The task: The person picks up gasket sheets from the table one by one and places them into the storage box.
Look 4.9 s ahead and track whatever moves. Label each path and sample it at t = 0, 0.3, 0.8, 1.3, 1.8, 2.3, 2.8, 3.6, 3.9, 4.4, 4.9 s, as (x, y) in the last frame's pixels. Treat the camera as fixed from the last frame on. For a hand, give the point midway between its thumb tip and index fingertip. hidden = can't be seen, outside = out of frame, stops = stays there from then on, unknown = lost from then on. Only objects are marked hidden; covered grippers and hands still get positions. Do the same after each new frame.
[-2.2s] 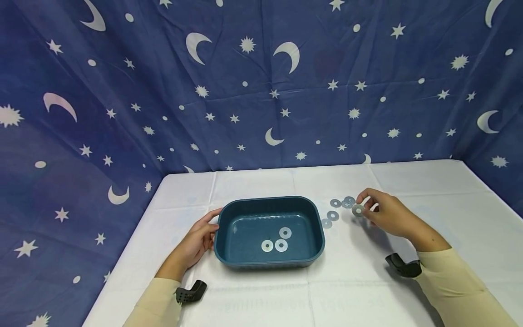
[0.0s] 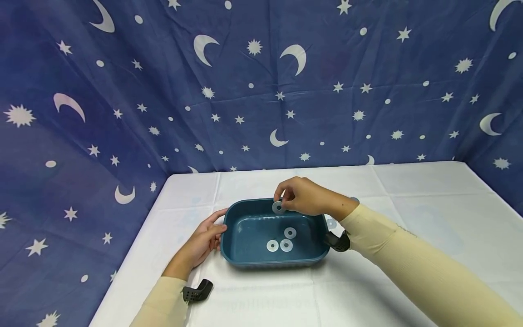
silver metal washer: (279, 208) (268, 215) (254, 230) (253, 237) stops
right hand: (278, 205) (267, 213) (254, 227) (252, 233) (251, 233) (254, 230) (261, 221) (317, 210) (322, 208) (328, 214) (329, 222)

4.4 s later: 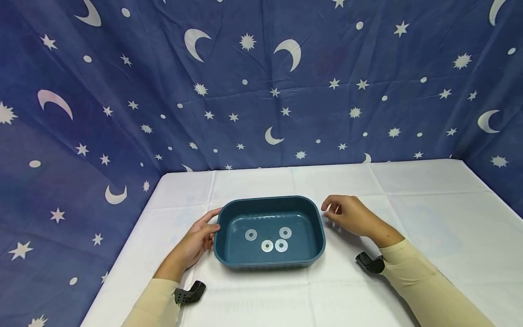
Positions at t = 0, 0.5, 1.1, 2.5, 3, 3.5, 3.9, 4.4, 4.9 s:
silver metal washer: (326, 223) (326, 223) (326, 223) (327, 226) (328, 226) (333, 224) (333, 220) (324, 213) (295, 205)
right hand: (324, 213) (325, 222) (326, 223) (328, 224) (328, 222) (332, 220) (331, 218) (324, 211) (293, 204)

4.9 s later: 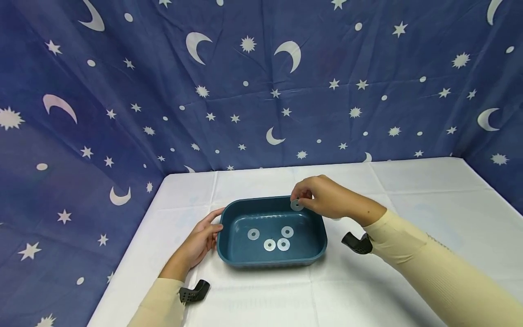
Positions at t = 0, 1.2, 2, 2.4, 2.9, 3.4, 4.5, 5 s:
silver metal washer: (297, 204) (268, 224) (267, 229) stops
right hand: (295, 203) (266, 222) (265, 226) (266, 229) (267, 227) (283, 209) (326, 208) (332, 212)

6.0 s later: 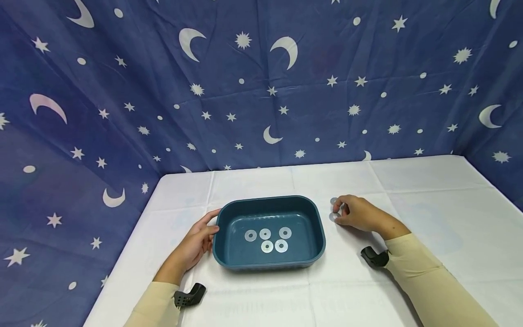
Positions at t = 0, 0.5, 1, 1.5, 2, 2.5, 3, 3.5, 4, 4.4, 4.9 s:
silver metal washer: (334, 216) (335, 218) (335, 218) (335, 217) (332, 214) (320, 215) (306, 224) (295, 232) (287, 240) (289, 243) (291, 245)
right hand: (334, 217) (335, 218) (336, 214) (335, 213) (332, 211) (319, 212) (305, 222) (294, 231) (285, 235) stops

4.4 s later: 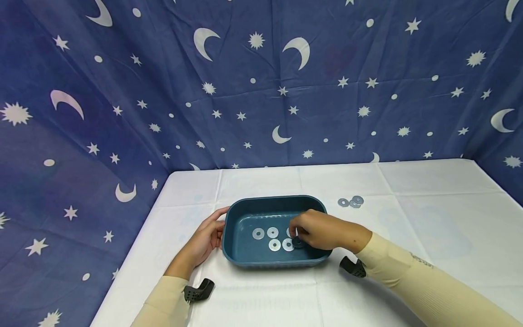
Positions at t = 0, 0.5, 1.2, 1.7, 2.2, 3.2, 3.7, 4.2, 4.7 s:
right hand: (294, 236) (294, 237) (295, 237) (296, 230) (328, 207) (355, 196) (355, 199) stops

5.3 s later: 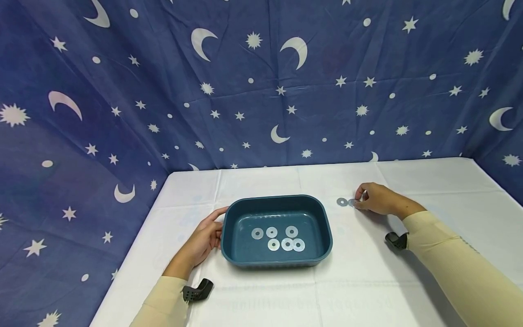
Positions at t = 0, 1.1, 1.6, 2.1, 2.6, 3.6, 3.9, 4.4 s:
silver metal washer: (357, 202) (354, 208) (346, 215) (339, 216) (323, 221) (282, 222) (273, 225) (265, 230)
right hand: (355, 203) (352, 205) (345, 212) (337, 214) (322, 220) (280, 221) (271, 222) (263, 227)

